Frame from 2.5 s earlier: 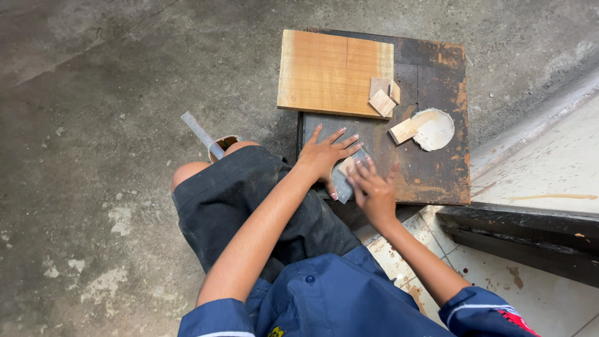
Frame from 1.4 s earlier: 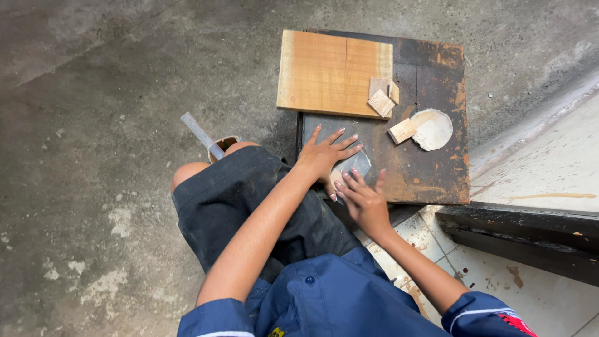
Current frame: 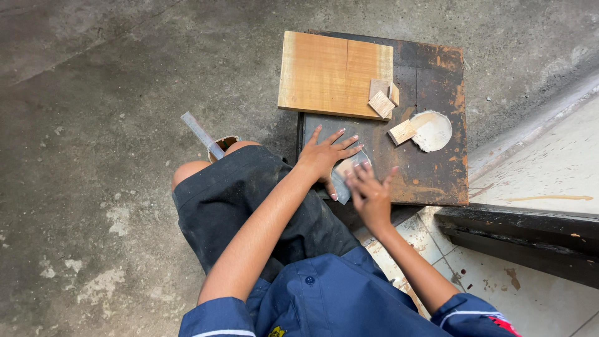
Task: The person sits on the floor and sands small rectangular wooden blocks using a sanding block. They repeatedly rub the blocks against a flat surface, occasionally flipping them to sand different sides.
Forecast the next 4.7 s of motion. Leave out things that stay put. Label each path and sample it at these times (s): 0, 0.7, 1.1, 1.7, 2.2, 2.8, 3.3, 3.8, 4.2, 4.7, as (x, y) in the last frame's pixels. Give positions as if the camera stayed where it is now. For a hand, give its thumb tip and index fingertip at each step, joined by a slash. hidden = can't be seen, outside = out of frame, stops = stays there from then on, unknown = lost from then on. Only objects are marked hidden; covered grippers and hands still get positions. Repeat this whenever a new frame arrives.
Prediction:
small square wooden block: (346, 169) (353, 165) (339, 179) (395, 161) (378, 161) (362, 158) (417, 136) stops
small square wooden block: (381, 105) (381, 105) (381, 105) (381, 105) (381, 105) (381, 105) (381, 105) (380, 108) (393, 128) (401, 151)
left hand: (333, 201)/(360, 148) (334, 201)/(360, 147) (334, 202)/(360, 149) (337, 202)/(359, 146) (370, 178)/(378, 137) (363, 171)/(364, 144) (347, 195)/(365, 148) (349, 192)/(363, 145) (338, 195)/(358, 145) (340, 195)/(359, 150)
right hand: (346, 183)/(343, 173) (356, 177)/(354, 168) (343, 192)/(338, 184) (405, 173)/(405, 153) (392, 171)/(386, 154) (370, 160)/(367, 155) (400, 127)/(411, 116) (373, 116)/(387, 103) (404, 132)/(389, 122) (416, 155)/(395, 139)

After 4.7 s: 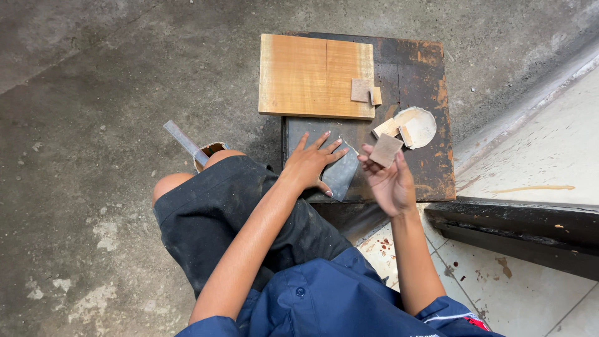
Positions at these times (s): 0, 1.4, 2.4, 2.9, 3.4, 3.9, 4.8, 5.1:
small square wooden block: (386, 151) (336, 173) (333, 179) (334, 180) (333, 181) (335, 181) (347, 169) (347, 165)
right hand: (401, 153)/(380, 138) (331, 185)/(332, 173) (331, 190)/(331, 181) (332, 193)/(329, 184) (332, 194)/(328, 185) (333, 192)/(330, 185) (345, 180)/(343, 172) (345, 176)/(343, 170)

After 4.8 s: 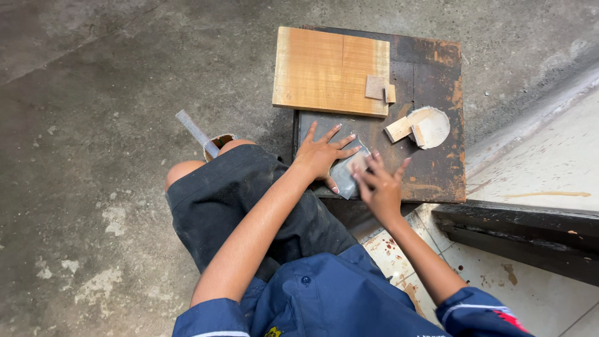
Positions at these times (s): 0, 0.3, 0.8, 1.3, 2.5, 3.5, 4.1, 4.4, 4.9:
small square wooden block: (358, 165) (358, 161) (358, 162) (389, 157) hidden (419, 131) stops
small square wooden block: (390, 94) (390, 94) (390, 94) (390, 94) (394, 100) (346, 171) (353, 168) (347, 174) (345, 175)
right hand: (355, 175)/(353, 168) (355, 171)/(353, 165) (355, 172)/(353, 163) (405, 164)/(397, 145) (390, 110)/(391, 96) (347, 180)/(349, 164) (345, 181)/(345, 172) (344, 187)/(343, 177) (340, 188)/(339, 178)

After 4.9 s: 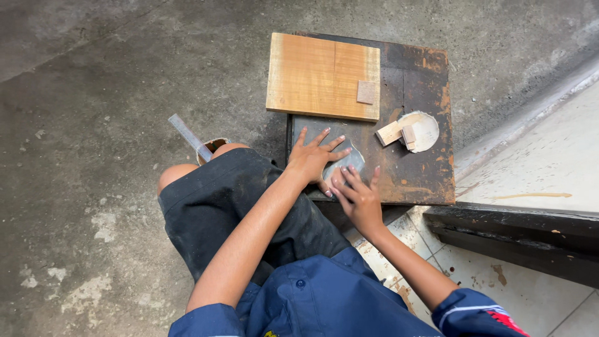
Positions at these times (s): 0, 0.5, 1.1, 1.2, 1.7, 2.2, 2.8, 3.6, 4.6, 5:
small square wooden block: (337, 178) (342, 173) hidden hidden hidden (399, 122) stops
small square wooden block: (366, 93) (366, 93) (366, 93) (366, 90) (377, 96) (341, 172) (347, 168) stops
right hand: (332, 190)/(332, 181) (337, 187)/(336, 178) (386, 113)/(390, 103) (365, 102)/(373, 79) (381, 104)/(383, 82) (335, 186)/(335, 176) (341, 178)/(340, 170) (341, 179)/(339, 170) (340, 185)/(337, 179) (340, 179)/(339, 175)

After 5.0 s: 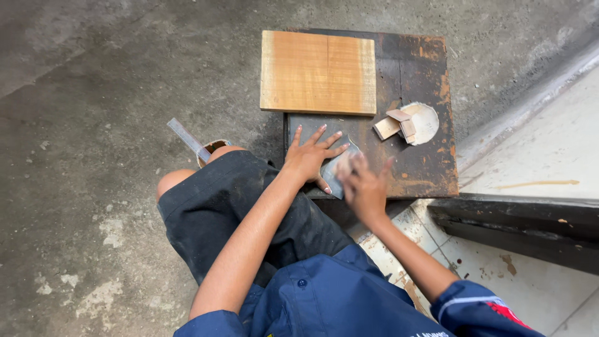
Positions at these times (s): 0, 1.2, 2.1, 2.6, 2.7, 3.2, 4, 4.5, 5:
small square wooden block: (345, 168) (340, 173) (351, 161) (349, 157) (335, 175) stops
right hand: (339, 176)/(338, 171) (339, 184)/(335, 178) (346, 173)/(344, 170) (347, 170)/(343, 164) (334, 190)/(327, 182) stops

